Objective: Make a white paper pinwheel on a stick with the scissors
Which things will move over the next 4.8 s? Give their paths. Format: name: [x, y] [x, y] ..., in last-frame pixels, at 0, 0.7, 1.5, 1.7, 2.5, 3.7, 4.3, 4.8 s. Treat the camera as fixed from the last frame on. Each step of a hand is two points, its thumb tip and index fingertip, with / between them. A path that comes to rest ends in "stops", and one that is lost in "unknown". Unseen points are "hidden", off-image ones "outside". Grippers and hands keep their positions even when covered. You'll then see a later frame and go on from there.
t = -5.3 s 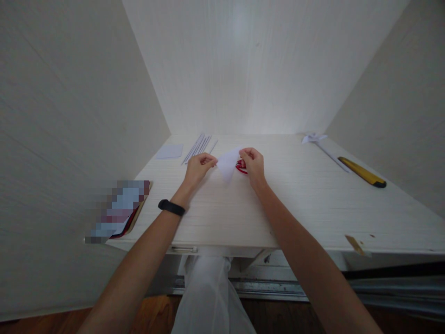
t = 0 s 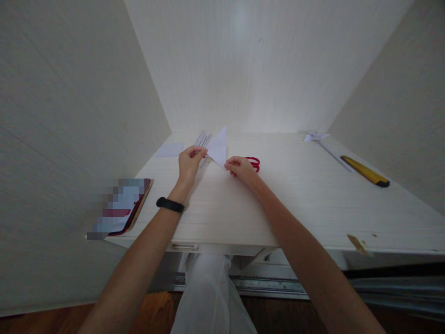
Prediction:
folded white paper triangle: [218, 148] [221, 151] [224, 155] [226, 158] [226, 158] [222, 153] [225, 157] [226, 162]
left hand: [207, 150]/[206, 151] [210, 152]/[208, 153] [215, 156]/[213, 157] [216, 157]/[215, 158] [216, 156]/[215, 158] [211, 154]/[210, 152] [217, 159]/[214, 157] [220, 160]/[214, 161]
right hand: [224, 166]/[226, 167] [224, 163]/[229, 165] [227, 156]/[234, 161] [229, 153]/[236, 158] [232, 152]/[236, 155] [229, 158]/[231, 159] [230, 155]/[234, 158] [231, 154]/[235, 157]

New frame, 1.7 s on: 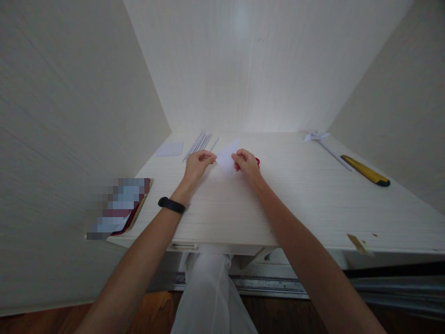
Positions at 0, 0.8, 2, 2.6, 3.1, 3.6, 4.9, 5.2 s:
left hand: [216, 157]/[215, 157] [216, 156]/[215, 158] [211, 154]/[210, 151] [217, 158]/[214, 156] [220, 159]/[214, 160] [221, 161]/[215, 162] [227, 168]/[222, 169] [226, 167]/[221, 168]
right hand: [229, 153]/[236, 158] [232, 152]/[236, 154] [229, 158]/[231, 159] [230, 155]/[234, 157] [231, 153]/[235, 156] [232, 153]/[238, 156] [245, 144]/[248, 150] [234, 149]/[238, 154]

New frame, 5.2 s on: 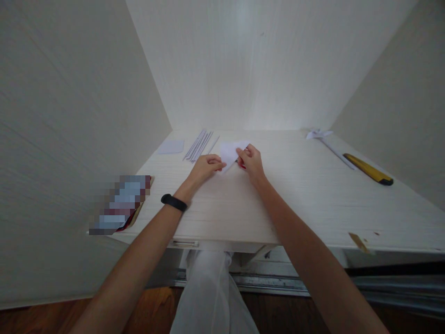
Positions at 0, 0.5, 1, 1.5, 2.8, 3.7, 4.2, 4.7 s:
folded white paper triangle: [230, 154] [222, 158] [226, 175] [234, 161] [233, 158] [226, 152] [229, 152] [231, 157]
left hand: [227, 165]/[222, 166] [212, 152]/[214, 150] [225, 160]/[220, 154] [221, 153]/[221, 158] [225, 158]/[222, 159] [218, 153]/[216, 155] [219, 154]/[218, 156] [222, 156]/[220, 158]
right hand: [236, 146]/[240, 152] [233, 160]/[225, 155] [228, 156]/[230, 160] [242, 145]/[243, 150] [244, 141]/[243, 147] [230, 154]/[234, 158] [233, 150]/[237, 154] [238, 150]/[240, 152]

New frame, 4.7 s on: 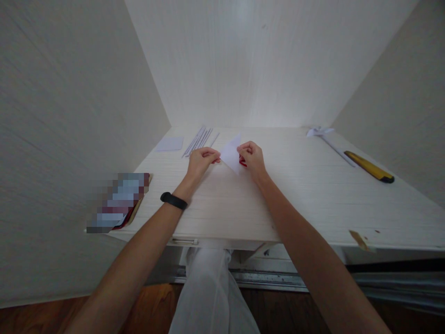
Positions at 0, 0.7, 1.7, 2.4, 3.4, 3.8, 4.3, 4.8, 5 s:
folded white paper triangle: [231, 155] [232, 159] [218, 137] [216, 127] [199, 121] [196, 124] [195, 126] stops
red-handled scissors: [243, 161] [243, 161] [243, 161] [243, 161] [242, 146] [237, 153] [231, 160] stops
left hand: [222, 154]/[220, 155] [224, 156]/[221, 158] [220, 148]/[218, 151] [228, 144]/[225, 144] [219, 137]/[215, 137] [219, 139]/[216, 143] [219, 140]/[215, 140] [221, 142]/[218, 140] [222, 143]/[218, 140]
right hand: [238, 148]/[240, 150] [238, 144]/[243, 147] [222, 152]/[228, 156] [229, 144]/[229, 152] [233, 150]/[236, 156] [233, 150]/[235, 166] [224, 157]/[228, 172] stops

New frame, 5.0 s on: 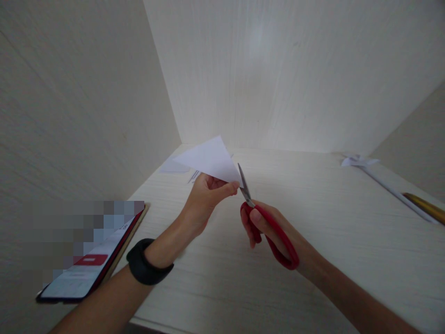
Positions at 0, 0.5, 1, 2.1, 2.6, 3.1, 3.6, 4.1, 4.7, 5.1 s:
left hand: [244, 184]/[238, 177] [244, 185]/[238, 179] [246, 186]/[240, 181] [245, 186]/[241, 179] [244, 188]/[240, 182] [244, 188]/[238, 182] [244, 184]/[239, 187] [243, 184]/[240, 191] stops
right hand: [247, 211]/[247, 228] [248, 209]/[245, 226] [248, 209]/[247, 229] [247, 209]/[249, 229] [248, 209]/[248, 231] [244, 209]/[251, 231] [244, 208]/[249, 230] [248, 206]/[249, 233] [245, 206]/[250, 236] [244, 206]/[250, 236]

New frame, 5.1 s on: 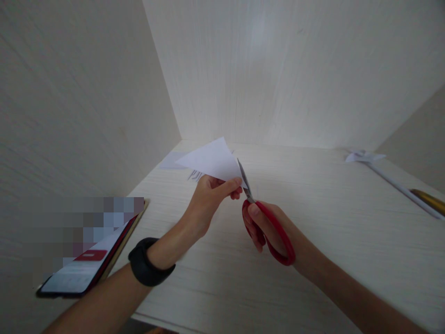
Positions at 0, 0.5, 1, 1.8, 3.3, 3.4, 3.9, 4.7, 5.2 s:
folded white paper triangle: [215, 160] [208, 156] [237, 176] [229, 166] [222, 160] stops
red-handled scissors: [255, 206] [260, 201] [273, 193] [273, 194] [258, 205] stops
left hand: [244, 179]/[240, 189] [236, 171]/[233, 182] [259, 204]/[257, 210] [252, 188]/[252, 184] [247, 180]/[245, 169] [248, 180]/[245, 171] [249, 181]/[246, 174] [249, 182]/[247, 177] [245, 178]/[245, 173]
right hand: [246, 203]/[253, 234] [255, 194]/[256, 227] [255, 195]/[258, 213] [266, 187]/[265, 213] [252, 204]/[252, 221] [252, 202]/[251, 222] [252, 203]/[251, 224] [252, 202]/[254, 232] [248, 203]/[252, 228]

